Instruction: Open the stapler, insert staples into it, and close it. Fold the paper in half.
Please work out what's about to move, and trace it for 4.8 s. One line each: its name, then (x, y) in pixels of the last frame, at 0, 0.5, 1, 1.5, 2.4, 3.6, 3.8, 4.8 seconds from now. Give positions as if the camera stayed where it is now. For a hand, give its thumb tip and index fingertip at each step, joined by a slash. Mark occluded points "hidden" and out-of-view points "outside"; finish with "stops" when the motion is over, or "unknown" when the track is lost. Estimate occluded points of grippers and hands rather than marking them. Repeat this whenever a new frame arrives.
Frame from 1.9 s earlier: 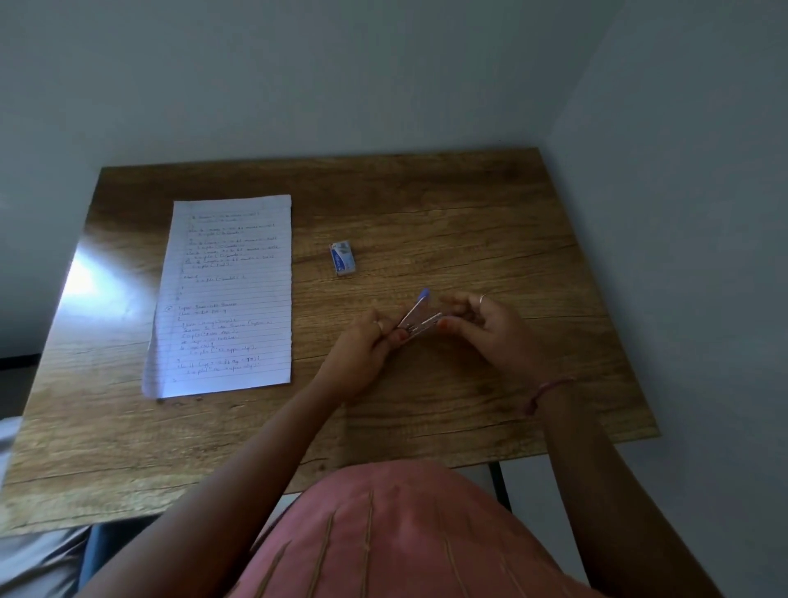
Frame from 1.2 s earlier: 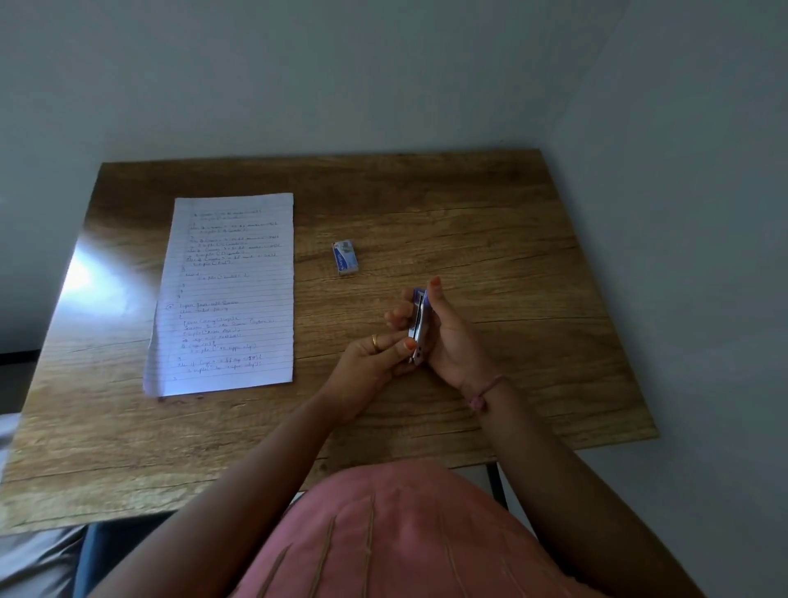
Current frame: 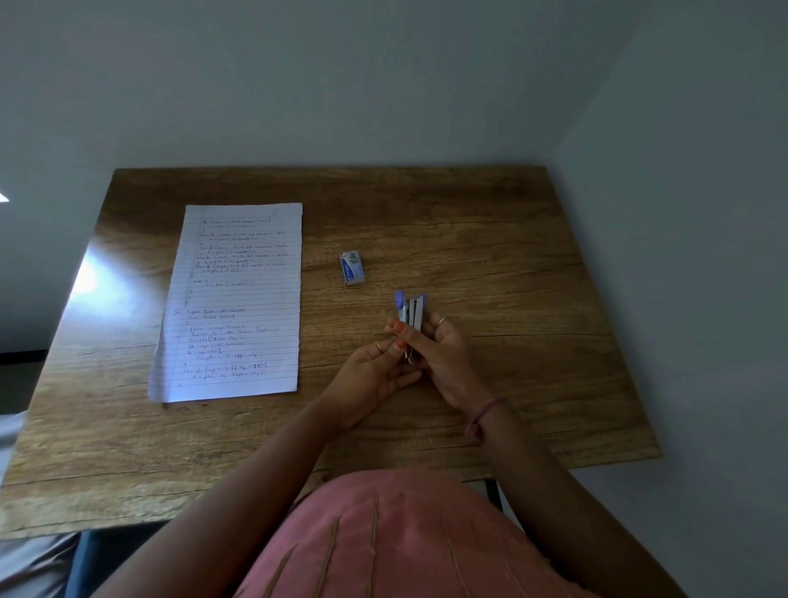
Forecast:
small silver stapler with blue tip: (410, 322) (424, 318) (420, 282) (402, 265) (375, 269) stops
lined paper with handwriting: (234, 300) (234, 300) (234, 300) (234, 300) (243, 297) (239, 332) stops
left hand: (404, 342)/(426, 338) (414, 346)/(428, 349) (352, 327)/(362, 327) (271, 294)/(284, 292) (166, 321)/(183, 290) (170, 336)/(180, 302) stops
right hand: (396, 323)/(395, 307) (411, 312)/(413, 307) (404, 274)/(425, 264) (385, 261)/(413, 258) (270, 233)/(277, 195) (271, 354)/(251, 337) (275, 361)/(256, 342) (269, 380)/(262, 350)

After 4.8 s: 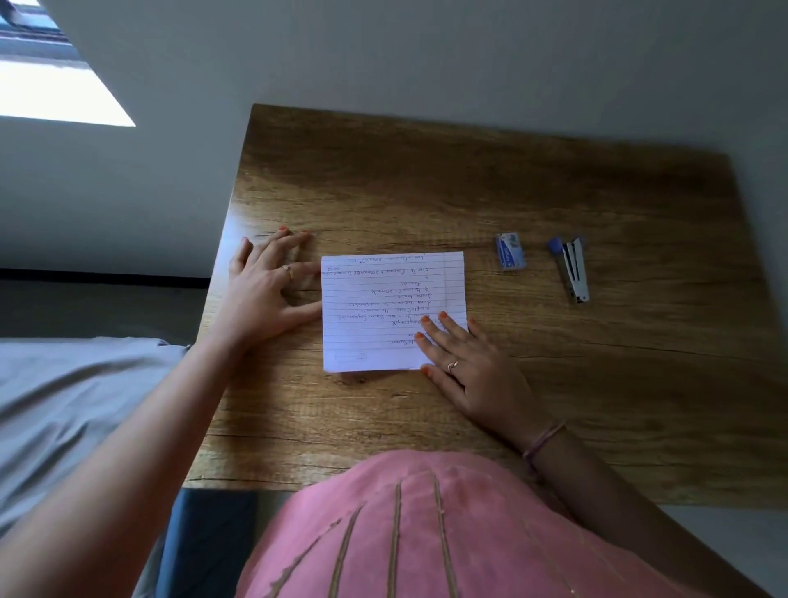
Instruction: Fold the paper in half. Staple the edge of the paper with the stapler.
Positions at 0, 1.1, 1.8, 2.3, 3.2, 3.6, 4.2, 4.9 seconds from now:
lined paper with handwriting: (394, 311) (395, 312) (394, 311) (396, 312) (398, 318) (396, 325) (461, 201) (442, 248)
left hand: (331, 302)/(324, 264) (415, 313)/(413, 277) (417, 313)/(410, 276) (418, 318)/(332, 247) (352, 279)/(328, 245) (311, 253)/(296, 237) (434, 268)/(393, 227) (426, 304)/(420, 270)
right hand: (427, 366)/(417, 332) (428, 366)/(421, 337) (411, 291)/(412, 258) (441, 295)/(458, 258) (393, 265)/(381, 235) (407, 267)/(400, 265) (503, 242)/(504, 240) (557, 264)/(568, 262)

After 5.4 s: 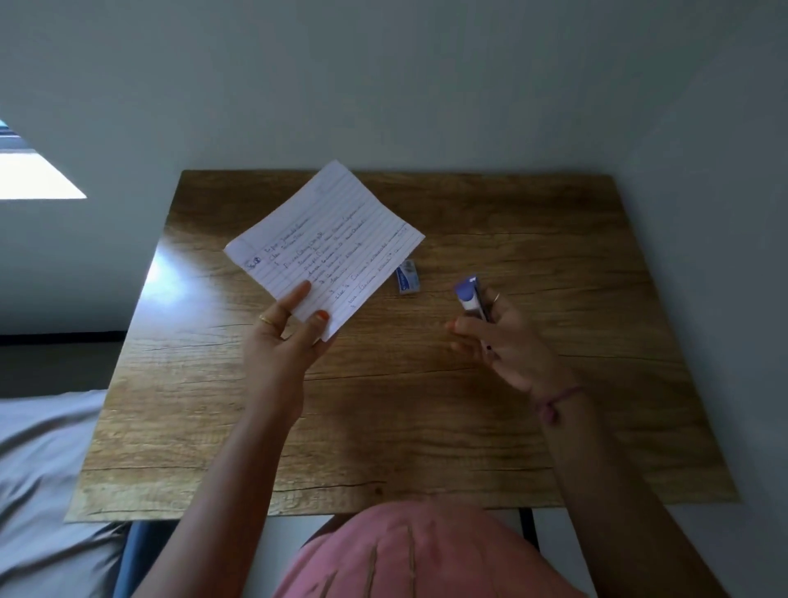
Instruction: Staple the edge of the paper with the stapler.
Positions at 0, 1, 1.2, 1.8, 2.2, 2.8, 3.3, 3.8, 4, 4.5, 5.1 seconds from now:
small silver stapler with blue tip: (475, 311) (414, 356) (422, 360) (426, 385) (428, 408) (422, 416) (440, 417) (456, 396) (454, 401) (439, 398) (420, 406)
lined paper with handwriting: (326, 248) (388, 232) (391, 232) (431, 253) (434, 254) (437, 255) (434, 252) (423, 259) (422, 260) (420, 250) (418, 256)
left hand: (323, 314)/(310, 285) (376, 315)/(366, 265) (379, 326)/(369, 265) (402, 350)/(398, 283) (420, 357)/(398, 290) (425, 360)/(395, 294) (418, 367)/(391, 281) (403, 350)/(384, 277) (399, 353)/(382, 279) (443, 387)/(427, 319) (449, 320)/(424, 292)
right hand: (451, 322)/(453, 291) (416, 319)/(393, 316) (422, 325)/(401, 315) (415, 342)/(399, 330) (413, 350)/(398, 335) (408, 358)/(394, 345) (435, 348)/(415, 348) (457, 321)/(438, 313) (454, 323)/(436, 314) (432, 322)/(410, 302) (422, 328)/(411, 321)

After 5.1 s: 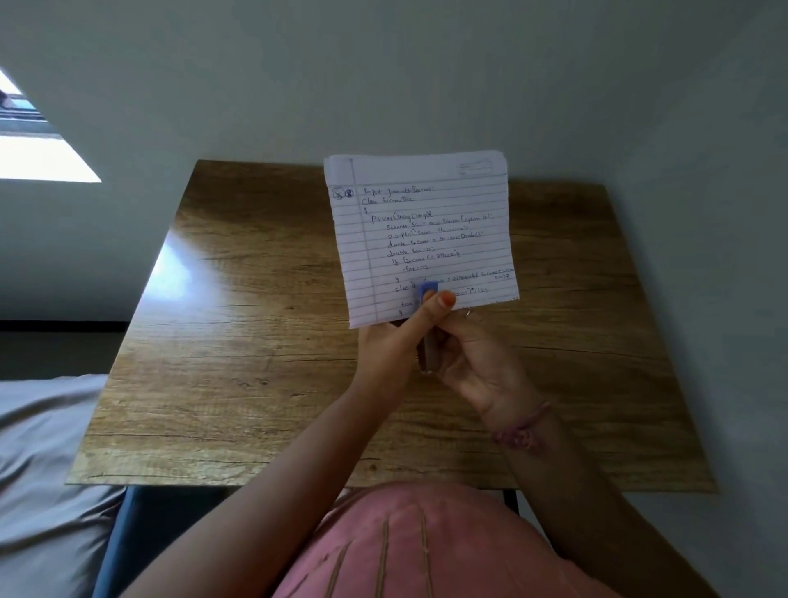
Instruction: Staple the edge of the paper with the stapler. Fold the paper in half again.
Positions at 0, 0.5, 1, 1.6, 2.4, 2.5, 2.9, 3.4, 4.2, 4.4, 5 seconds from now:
small silver stapler with blue tip: (427, 329) (433, 319) (463, 310) (454, 329) stops
lined paper with handwriting: (422, 237) (419, 238) (392, 232) (433, 282) (426, 298) (426, 304) (385, 347) (376, 377) (374, 381) (374, 383) (374, 388)
left hand: (449, 296)/(426, 275) (412, 301)/(414, 276) (365, 268)/(375, 249) (383, 303)/(391, 281) (374, 307)/(383, 301) (372, 308)/(381, 301) (335, 341)/(343, 336) (322, 349)/(338, 333) (319, 349)/(327, 350) (320, 351)/(327, 352) (322, 364)/(328, 358)
right hand: (424, 302)/(414, 294) (424, 293)/(410, 285) (440, 320)/(450, 302) (531, 317)/(522, 340) (466, 299)/(454, 285) (465, 301)/(454, 285) (416, 346)/(417, 321) (419, 357)/(408, 343) (428, 369)/(408, 348) (434, 374)/(409, 352) (410, 400)/(408, 352)

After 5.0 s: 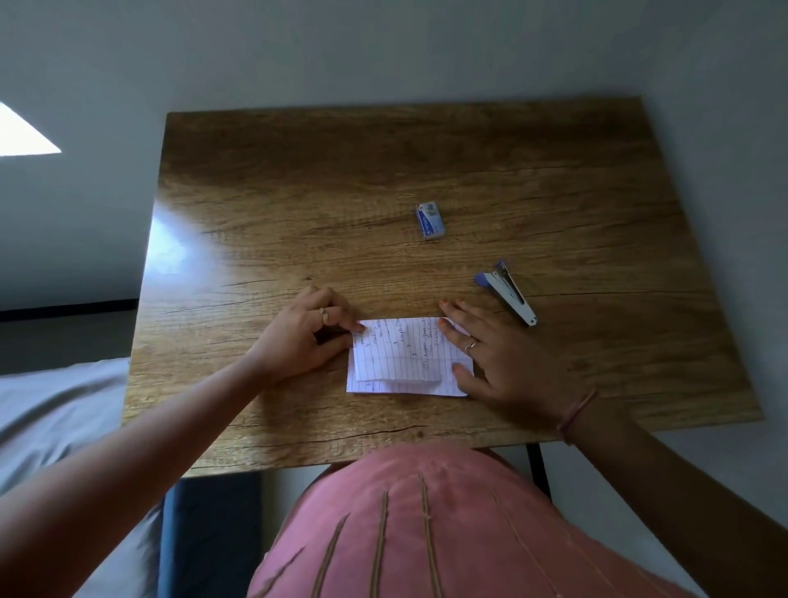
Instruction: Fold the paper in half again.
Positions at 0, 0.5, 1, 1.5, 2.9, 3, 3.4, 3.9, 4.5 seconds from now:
lined paper with handwriting: (410, 356) (411, 330) stops
left hand: (353, 337)/(356, 329) (342, 330)/(348, 322) (342, 329)/(348, 321) (340, 328)/(348, 320) (390, 353)/(394, 321) (388, 350)/(385, 309) (390, 343)/(378, 298) (393, 346)/(367, 303) (396, 348)/(347, 300)
right hand: (449, 365)/(441, 314) (421, 362)/(410, 320) (408, 358)/(391, 327) (413, 361)/(391, 339) (411, 378)/(392, 335) (411, 377)/(394, 333) (398, 339)/(392, 290) (441, 335)/(454, 288) (439, 337)/(454, 288)

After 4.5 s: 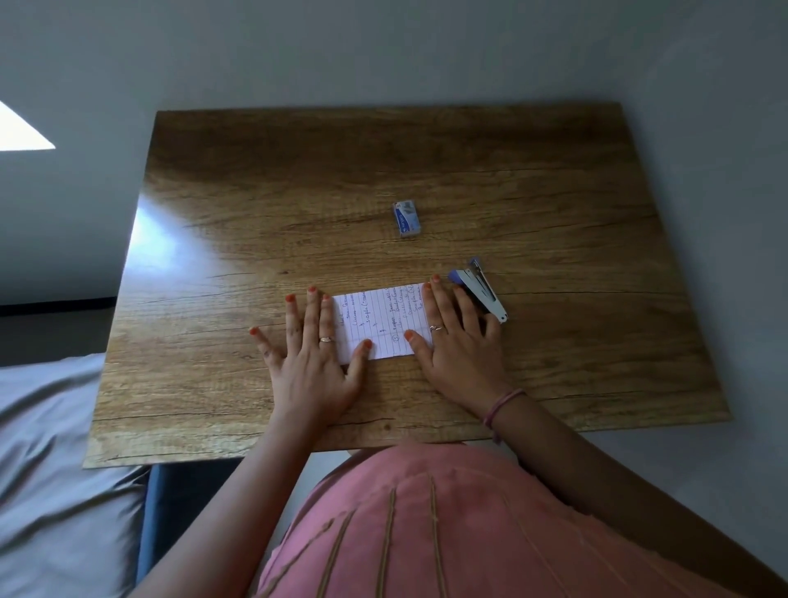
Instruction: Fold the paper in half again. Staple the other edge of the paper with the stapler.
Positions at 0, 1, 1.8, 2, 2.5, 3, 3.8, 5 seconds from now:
small silver stapler with blue tip: (480, 290) (480, 290) (480, 290) (476, 286) (477, 288) (463, 296) (465, 305) (434, 294)
lined paper with handwriting: (380, 322) (370, 309) (355, 273) (357, 273) (366, 274) (386, 252) (412, 244) (414, 217)
left hand: (367, 341)/(322, 293) (317, 281)/(301, 274) (354, 286)/(345, 251) (363, 288)/(348, 250) (373, 294)/(361, 243) (395, 285)/(381, 218) (411, 280)/(415, 210) (443, 272)/(432, 255)
right hand: (411, 331)/(429, 284) (393, 276)/(387, 276) (469, 261)/(480, 241) (457, 305)/(483, 258) (471, 284)/(458, 273) (461, 264)/(423, 281) (441, 264)/(415, 296) (411, 258)/(393, 277)

